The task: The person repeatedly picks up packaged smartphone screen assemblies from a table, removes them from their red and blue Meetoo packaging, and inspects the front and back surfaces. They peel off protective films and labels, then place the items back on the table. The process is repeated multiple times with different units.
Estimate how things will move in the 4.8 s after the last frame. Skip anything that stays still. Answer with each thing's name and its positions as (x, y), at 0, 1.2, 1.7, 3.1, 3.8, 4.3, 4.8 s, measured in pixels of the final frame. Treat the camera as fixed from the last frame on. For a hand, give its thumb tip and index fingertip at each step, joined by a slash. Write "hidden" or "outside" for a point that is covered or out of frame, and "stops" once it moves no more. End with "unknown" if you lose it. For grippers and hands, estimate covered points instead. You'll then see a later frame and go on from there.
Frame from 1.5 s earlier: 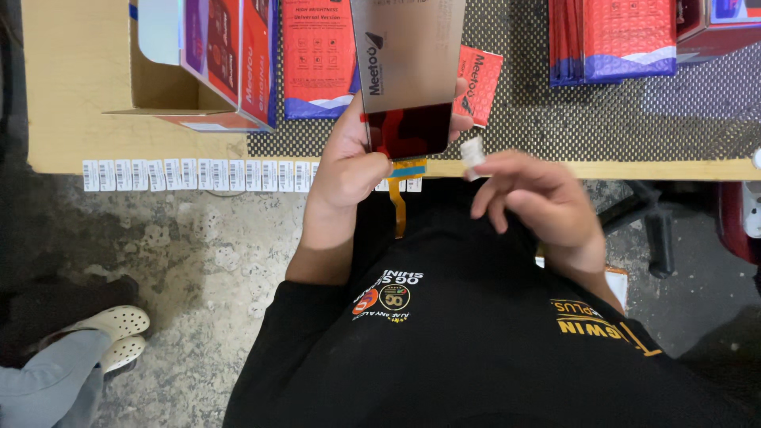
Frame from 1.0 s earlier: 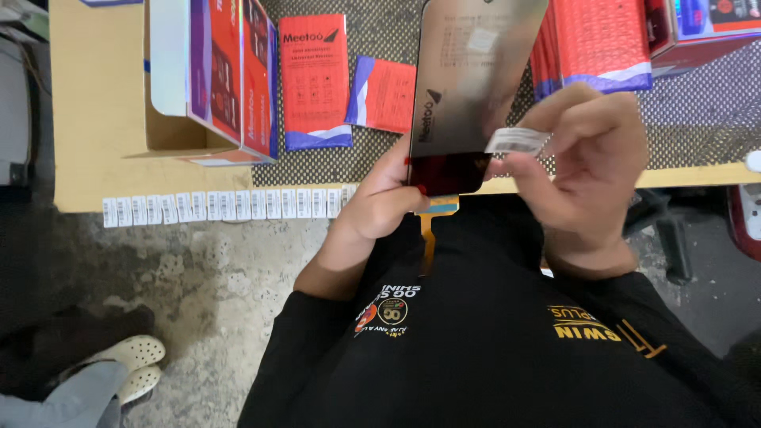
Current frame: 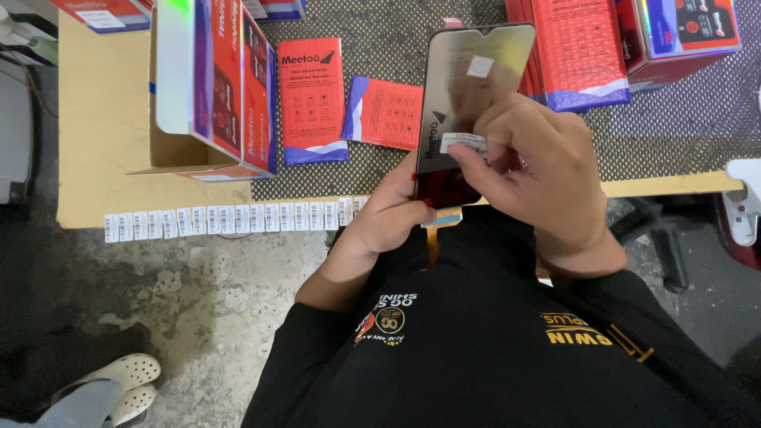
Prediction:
phone screen assembly with orange flex cable: (468, 113) (463, 103) (461, 105) (449, 112) (450, 113) (407, 95) (432, 96)
white barcode sticker: (464, 144) (458, 132) (457, 133) (445, 136) (445, 136) (410, 107) (433, 114)
left hand: (430, 214)/(459, 156) (429, 206)/(460, 149) (428, 203)/(461, 147) (423, 217)/(444, 136) (434, 209)/(449, 142) (412, 197)/(434, 120) (415, 180)/(446, 120)
right hand: (453, 145)/(502, 157) (448, 128)/(495, 147) (450, 130)/(493, 147) (439, 116)/(555, 27) (462, 100)/(541, 45) (466, 225)/(470, 224) (512, 272)/(484, 253)

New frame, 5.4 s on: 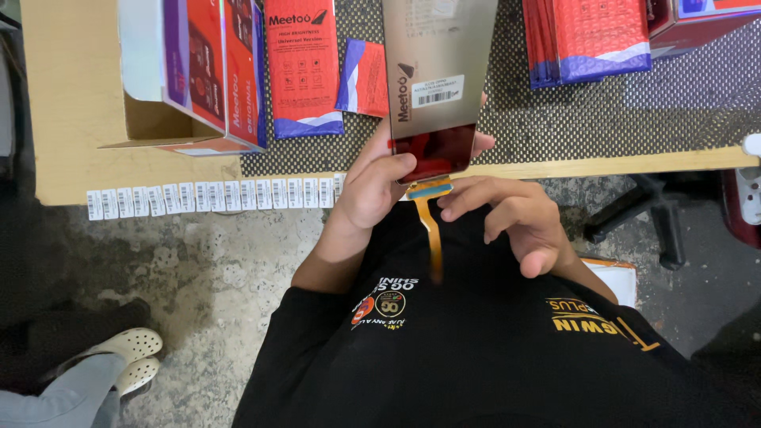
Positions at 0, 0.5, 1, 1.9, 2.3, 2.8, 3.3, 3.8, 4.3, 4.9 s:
phone screen assembly with orange flex cable: (438, 71) (452, 77) (445, 74) (565, 93) (589, 100) (594, 104) (595, 102) (593, 101) (586, 99) (581, 100)
red and blue Meetoo bubble pouch: (370, 80) (370, 80) (370, 80) (370, 80) (434, 89) (455, 117) (470, 121) (496, 122) (474, 119) (482, 119)
left hand: (419, 161)/(451, 101) (420, 168)/(457, 111) (438, 176)/(449, 102) (484, 156)/(528, 97) (441, 165)/(447, 99) (455, 170)/(448, 80) (476, 168)/(470, 81) (502, 165)/(491, 77) (490, 160)/(479, 73) (490, 156)/(491, 76)
right hand: (534, 267)/(490, 243) (530, 251)/(497, 234) (511, 239)/(496, 227) (516, 142)/(540, 103) (561, 131)/(595, 99) (566, 139)/(604, 106) (567, 133)/(600, 102) (558, 149)/(593, 99) (564, 134)/(565, 131) (543, 144)/(529, 121)

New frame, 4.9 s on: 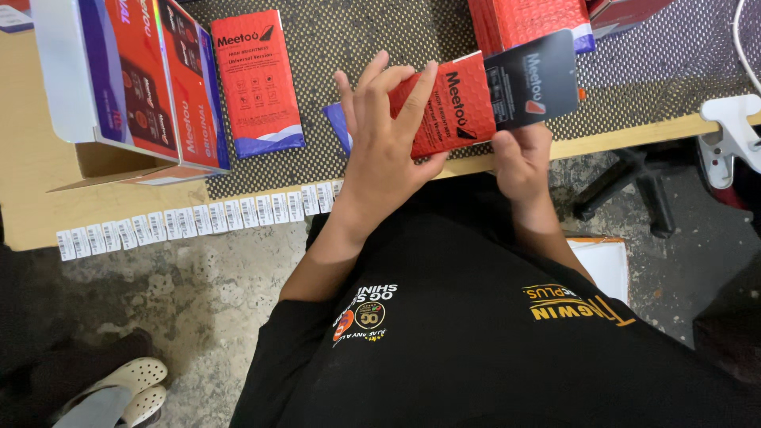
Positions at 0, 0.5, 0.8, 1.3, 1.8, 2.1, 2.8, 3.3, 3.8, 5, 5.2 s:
phone screen assembly with orange flex cable: (530, 81) (511, 76) (507, 75) hidden hidden hidden hidden hidden hidden hidden hidden
red and blue Meetoo bubble pouch: (416, 112) (408, 103) (404, 103) (408, 112) (441, 112) (414, 75) outside outside (519, 11) stops
red and blue Meetoo bubble pouch: (257, 83) (257, 83) (257, 83) (257, 83) (257, 83) (257, 83) (257, 83) (249, 80) (309, 97) (376, 122) (390, 124)
left hand: (449, 147)/(431, 67) (441, 140)/(417, 60) (435, 138)/(416, 63) (441, 144)/(429, 70) (479, 168)/(396, 55) (433, 129)/(337, 45) (322, 136)/(289, 99) (309, 131)/(288, 106) (300, 167)/(326, 143) (359, 156)/(344, 90) (372, 155)/(360, 87)
right hand: (498, 129)/(484, 108) (502, 142)/(576, 79) (505, 148)/(557, 87) (491, 152)/(488, 112) (433, 192)/(441, 135) (448, 132)/(448, 116) (537, 54)/(567, 8) (513, 67)/(541, 12) (524, 85)/(567, 42) (460, 102)/(457, 96) (450, 112)/(435, 113)

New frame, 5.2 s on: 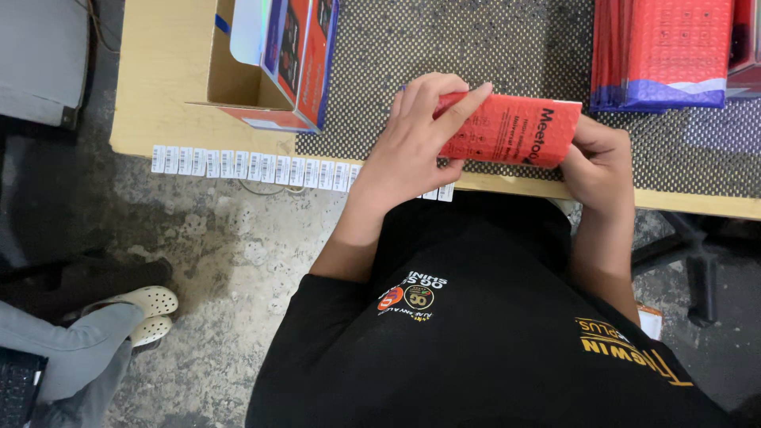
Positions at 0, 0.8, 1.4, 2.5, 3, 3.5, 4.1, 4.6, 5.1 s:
red and blue Meetoo bubble pouch: (493, 128) (444, 98) (445, 102) (416, 105) stops
phone screen assembly with orange flex cable: hidden (662, 125) (587, 162) (568, 92) (516, 69) (525, 72) (519, 73) stops
left hand: (461, 154)/(484, 85) (419, 141)/(424, 72) (430, 141)/(436, 91) (495, 173)/(545, 128) (478, 129)/(512, 70) (492, 113)/(479, 44) (492, 123)/(465, 58) (493, 131)/(459, 65) (499, 126)/(466, 53)
right hand: (551, 132)/(535, 130) (729, 159)/(694, 165) (677, 164)/(671, 198) (585, 133)/(552, 147) (501, 179)/(468, 163) (495, 181)/(510, 210) (502, 172)/(498, 182) (500, 171)/(510, 196) (498, 166)/(508, 189)

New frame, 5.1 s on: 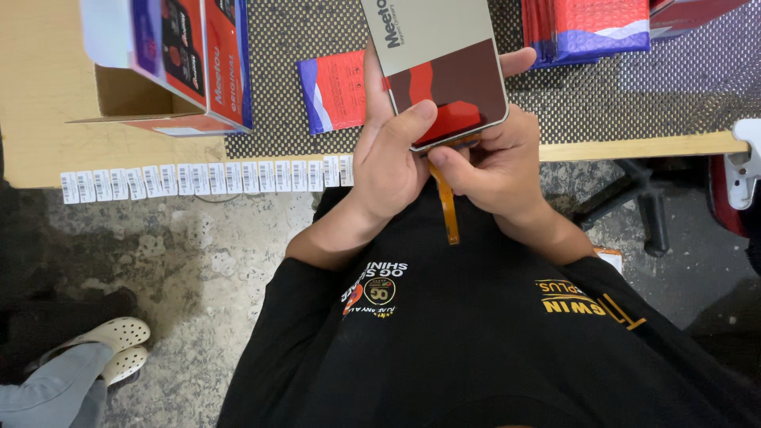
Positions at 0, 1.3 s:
phone screen assembly with orange flex cable: (435, 43) (373, 16)
left hand: (425, 101)/(381, 24) (356, 57)/(315, 2)
right hand: (433, 145)/(449, 166) (424, 193)/(432, 195)

